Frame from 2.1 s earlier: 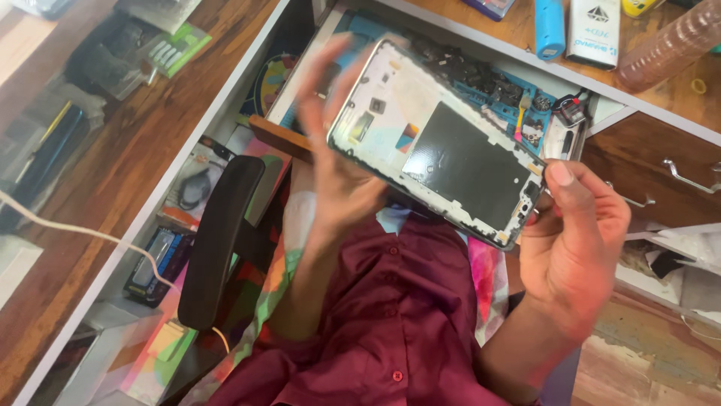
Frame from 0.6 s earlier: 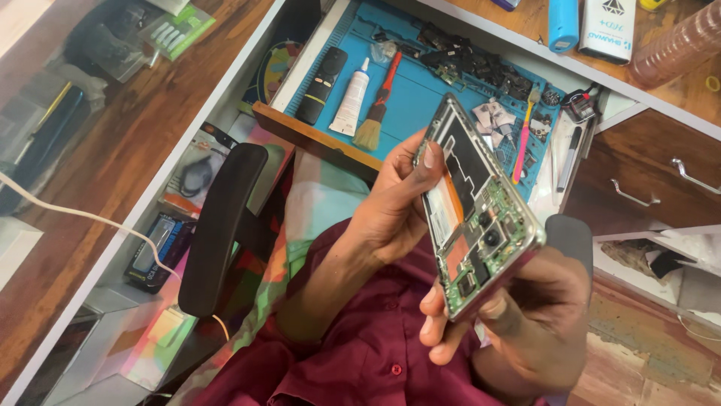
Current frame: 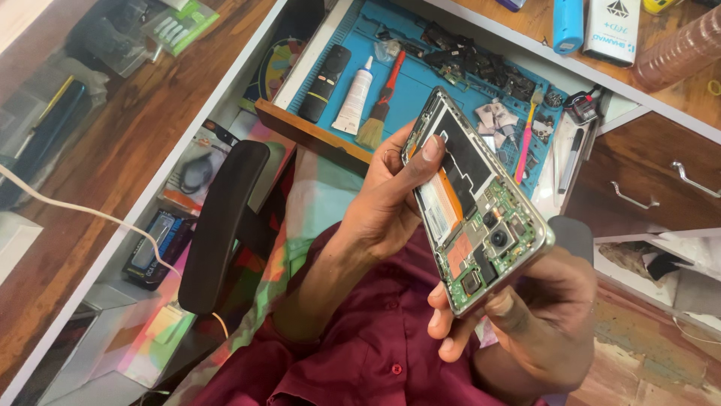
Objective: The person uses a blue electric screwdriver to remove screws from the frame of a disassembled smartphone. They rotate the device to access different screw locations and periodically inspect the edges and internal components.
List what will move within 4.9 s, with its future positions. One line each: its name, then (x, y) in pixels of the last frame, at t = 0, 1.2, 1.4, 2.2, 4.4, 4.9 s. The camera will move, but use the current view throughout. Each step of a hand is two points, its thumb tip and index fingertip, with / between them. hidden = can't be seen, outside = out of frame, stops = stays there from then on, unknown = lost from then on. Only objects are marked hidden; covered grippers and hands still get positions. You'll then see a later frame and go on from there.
disassembled smartphone frame: (473, 205) (474, 184) (477, 188) (483, 200) (412, 214) (410, 193)
blue electric screwdriver: (568, 23) (568, 23) (568, 23) (568, 23) hidden (575, 195)
left hand: (430, 144)/(456, 137) (444, 182)/(414, 158) (446, 184)/(427, 165) (451, 193)/(430, 182) (372, 137)/(445, 132) (361, 120)/(440, 106)
right hand: (506, 291)/(467, 277) (479, 191)/(543, 191) (476, 192)/(543, 196) (480, 195)/(546, 205) unknown

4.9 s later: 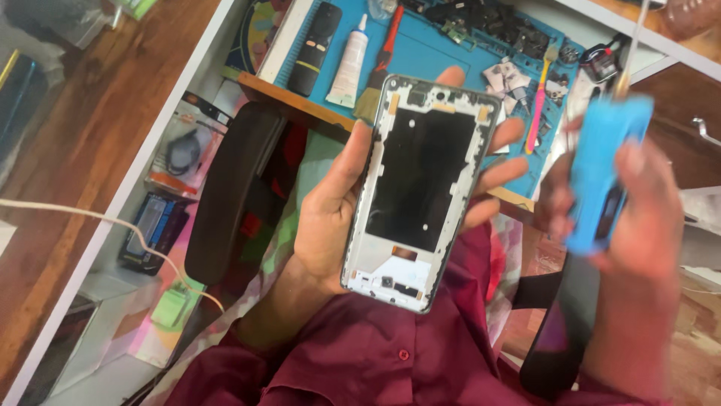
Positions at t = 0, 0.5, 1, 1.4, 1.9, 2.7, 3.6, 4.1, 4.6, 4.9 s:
disassembled smartphone frame: (420, 192) (366, 126) (365, 125) (360, 129) (255, 255) (308, 268) (331, 276) (287, 228) (294, 213) (292, 214)
blue electric screwdriver: (606, 171) (484, 348) (475, 348) (467, 353) (459, 349) (468, 346) (471, 339) (471, 332) (475, 326) (476, 321)
left hand: (356, 107)/(452, 76) (279, 85)/(381, 48) (279, 80)/(376, 86) (256, 90)/(357, 77) (343, 231)/(318, 173) (420, 195)/(292, 242) (431, 190)/(312, 244) (399, 187)/(320, 160) (408, 207)/(417, 127) (406, 217)/(416, 130)
right hand: (643, 156)/(574, 151) (502, 352)/(449, 308) (488, 353)/(441, 303) (476, 357)/(433, 307) (480, 351)/(423, 313) (487, 339)/(425, 295) (485, 321)/(439, 296) (472, 321)/(433, 277) (481, 317)/(442, 276) (482, 308)/(449, 270)

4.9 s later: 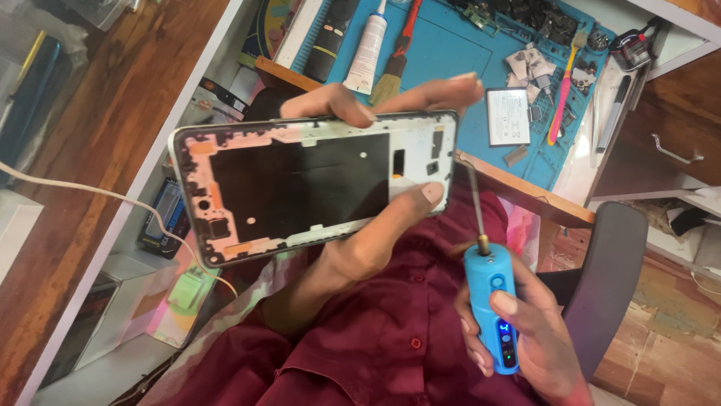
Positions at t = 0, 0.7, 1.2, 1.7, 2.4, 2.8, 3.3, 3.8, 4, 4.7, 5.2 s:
disassembled smartphone frame: (315, 184) (324, 186) (343, 189) (338, 182) (341, 152) (335, 147) (328, 196) (346, 197) (345, 194) (360, 198) (361, 198)
blue electric screwdriver: (492, 307) (488, 305) (472, 309) (473, 308) (467, 303) (469, 305) (463, 300) (466, 278) (469, 277) (474, 275) (477, 277)
left hand: (432, 193)/(449, 101) (432, 163)/(445, 121) (453, 176)/(424, 125) (440, 177)/(418, 129) (448, 180)/(433, 141) (447, 191)/(436, 150) (445, 172)/(391, 112) (452, 190)/(437, 139) (452, 192)/(426, 120) (463, 187)/(445, 124) (464, 184)/(447, 121)
right hand: (499, 295)/(465, 256) (492, 296)/(455, 257) (473, 300)/(458, 224) (474, 302)/(457, 225) (463, 303)/(450, 231) (461, 307)/(443, 239) (458, 296)/(442, 231) (460, 272)/(453, 217) (462, 271)/(453, 217) (471, 266)/(461, 211) (473, 267)/(461, 212)

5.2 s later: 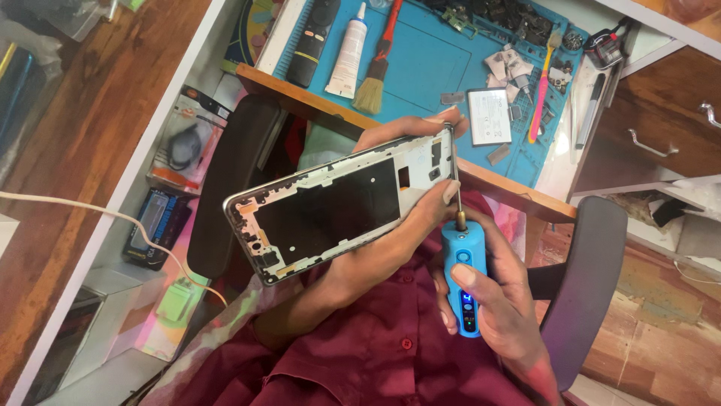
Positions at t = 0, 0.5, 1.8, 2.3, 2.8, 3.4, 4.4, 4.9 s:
disassembled smartphone frame: (346, 203) (346, 189) (400, 183) (412, 191) (415, 188) (432, 193) (445, 208) (444, 219)
blue electric screwdriver: (464, 276) (470, 284) (489, 284) (487, 278) (487, 279) (488, 273) (509, 272) (518, 271)
left hand: (447, 186)/(428, 124) (451, 188)/(450, 152) (441, 244)/(489, 158) (447, 249)/(491, 157) (446, 237)/(482, 161) (449, 252)/(480, 153) (449, 269)/(490, 182) (443, 290)/(475, 103)
right hand: (460, 267)/(447, 213) (465, 276)/(456, 223) (471, 285)/(473, 228) (469, 276)/(482, 206) (466, 280)/(480, 215) (469, 268)/(490, 202) (486, 263)/(518, 199) (497, 265)/(529, 205)

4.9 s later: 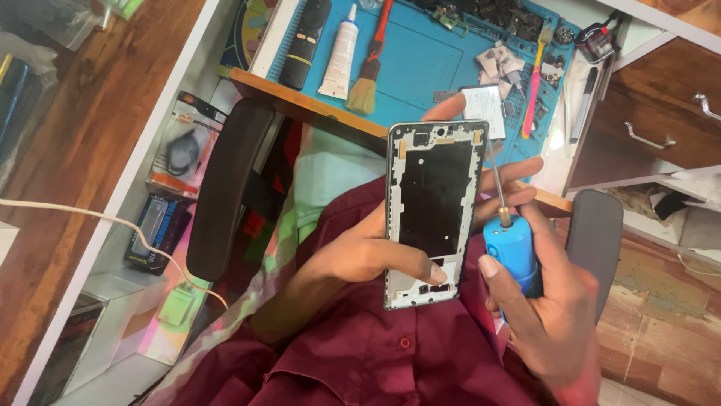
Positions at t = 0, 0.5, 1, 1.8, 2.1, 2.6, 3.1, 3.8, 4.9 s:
disassembled smartphone frame: (433, 214) (433, 213) (439, 221) (419, 239) (419, 232) (414, 221) stops
blue electric screwdriver: (511, 265) (511, 266) (516, 268) (525, 288) (535, 283) (527, 280) (516, 283) stops
left hand: (433, 284)/(459, 100) (433, 285)/(458, 101) (431, 289)/(471, 119) (404, 230)/(458, 193) (405, 250)/(457, 185) (411, 262)/(462, 139) (415, 270)/(463, 141) (410, 276)/(463, 144) (385, 271)/(478, 139)
right hand: (490, 260)/(519, 200) (487, 261)/(517, 203) (495, 260)/(520, 201) (512, 295)/(535, 226) (515, 286)/(538, 222) (502, 282)/(519, 212) (495, 281)/(508, 213) (494, 282)/(504, 219) (495, 284)/(503, 222)

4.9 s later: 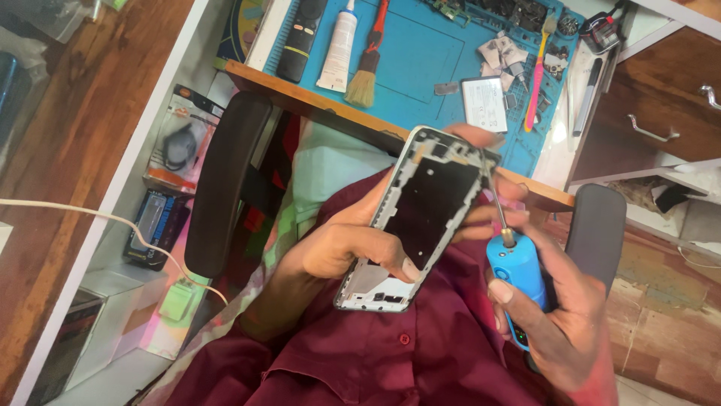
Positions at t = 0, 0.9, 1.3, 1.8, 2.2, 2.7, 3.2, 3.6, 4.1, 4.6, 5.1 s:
disassembled smartphone frame: (417, 220) (412, 222) (413, 222) (418, 225) (423, 231) (428, 235) (429, 236) (429, 238) (427, 234) stops
blue electric screwdriver: (518, 285) (525, 294) (525, 296) (522, 295) (506, 285) (502, 283) (505, 284) (515, 285) (504, 281) (497, 280) (501, 284)
left hand: (382, 274)/(479, 136) (379, 247)/(434, 205) (380, 255)/(435, 203) (416, 274)/(488, 152) (427, 277)/(494, 160) (423, 279)/(491, 172) (423, 278)/(494, 171) (441, 271)/(498, 175) (450, 256)/(492, 163) (444, 256)/(484, 156) (437, 260)/(490, 163)
right hand: (496, 284)/(505, 220) (509, 297)/(514, 225) (509, 298)/(514, 222) (502, 298)/(509, 232) (482, 288)/(498, 226) (482, 284)/(495, 228) (488, 282)/(494, 232) (495, 284)/(503, 231) (482, 279)/(490, 230) (477, 277)/(484, 222) (482, 280)/(488, 232)

